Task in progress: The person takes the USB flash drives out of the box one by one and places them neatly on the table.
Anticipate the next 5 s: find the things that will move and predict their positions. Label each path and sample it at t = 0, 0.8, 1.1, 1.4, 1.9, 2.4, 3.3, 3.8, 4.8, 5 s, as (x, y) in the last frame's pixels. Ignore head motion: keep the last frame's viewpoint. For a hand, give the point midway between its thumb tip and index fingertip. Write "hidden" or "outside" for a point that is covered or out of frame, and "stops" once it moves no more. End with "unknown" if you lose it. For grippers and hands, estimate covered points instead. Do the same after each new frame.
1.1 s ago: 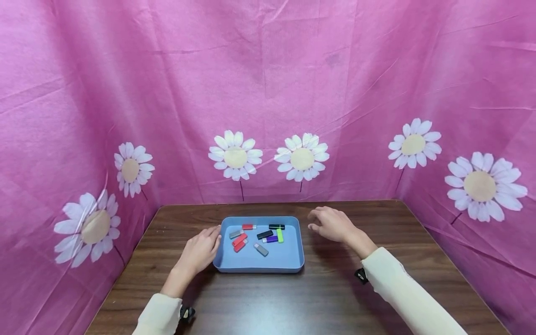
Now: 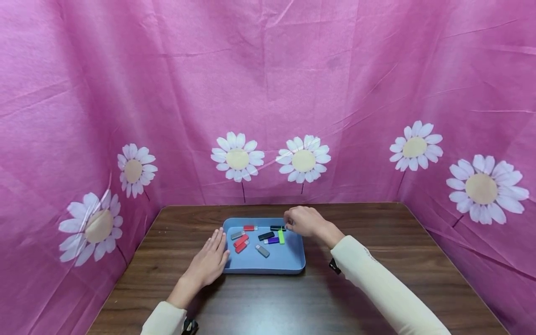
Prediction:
right hand: (291, 228) (281, 231) (282, 235) (282, 237) (285, 243) (283, 242) (280, 237) (280, 234) (284, 231) (287, 230)

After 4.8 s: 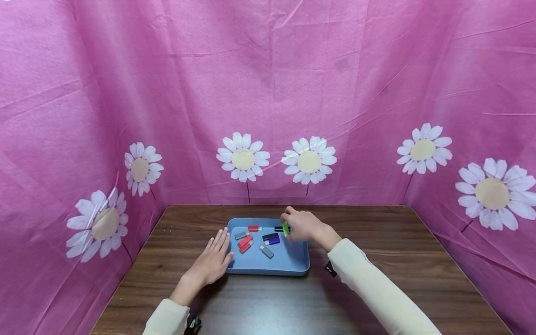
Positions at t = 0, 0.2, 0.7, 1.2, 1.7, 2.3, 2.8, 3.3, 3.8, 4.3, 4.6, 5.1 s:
green USB flash drive: (286, 229) (288, 227) (297, 224) (303, 222) (310, 218) (318, 218) (320, 219) stops
right hand: (289, 232) (292, 231) (300, 227) (306, 225) (314, 220) (322, 219) (324, 221) (323, 224) stops

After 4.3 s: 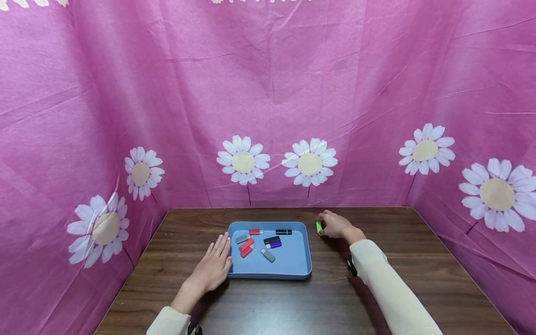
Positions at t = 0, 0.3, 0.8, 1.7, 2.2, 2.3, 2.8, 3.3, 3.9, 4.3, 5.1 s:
right hand: (325, 230) (325, 229) (326, 229) (310, 226) (291, 228) (287, 228) (266, 229) (253, 235) (250, 241) (250, 247) (257, 244)

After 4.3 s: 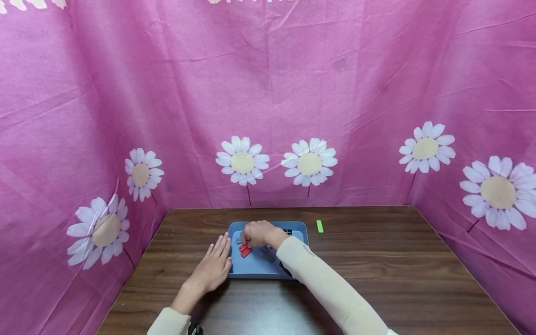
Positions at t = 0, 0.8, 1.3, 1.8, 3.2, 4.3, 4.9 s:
red USB flash drive: (245, 247) (253, 243) (252, 243) (254, 240) (254, 241) (256, 240) (259, 239)

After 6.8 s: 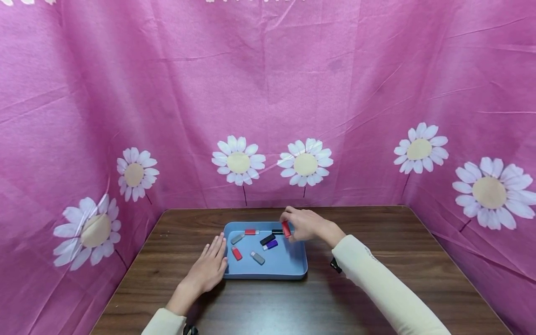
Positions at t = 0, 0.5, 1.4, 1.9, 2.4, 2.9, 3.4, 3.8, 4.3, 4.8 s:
red USB flash drive: (286, 230) (296, 228) (312, 225) (320, 223) (327, 222) (329, 222) (328, 225) stops
right hand: (290, 234) (301, 233) (317, 229) (325, 226) (334, 225) (336, 225) (335, 228) stops

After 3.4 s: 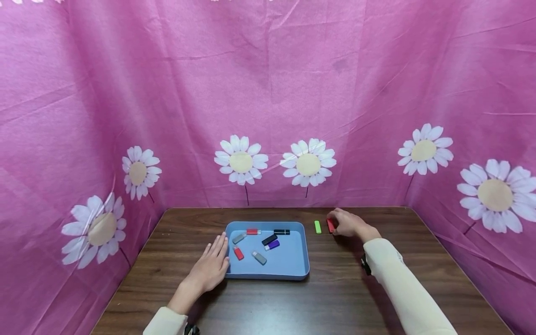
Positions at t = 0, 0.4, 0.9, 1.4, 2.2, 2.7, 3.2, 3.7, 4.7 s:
right hand: (337, 229) (337, 229) (336, 230) (334, 228) (313, 220) (291, 224) (278, 225) (273, 233) (266, 241)

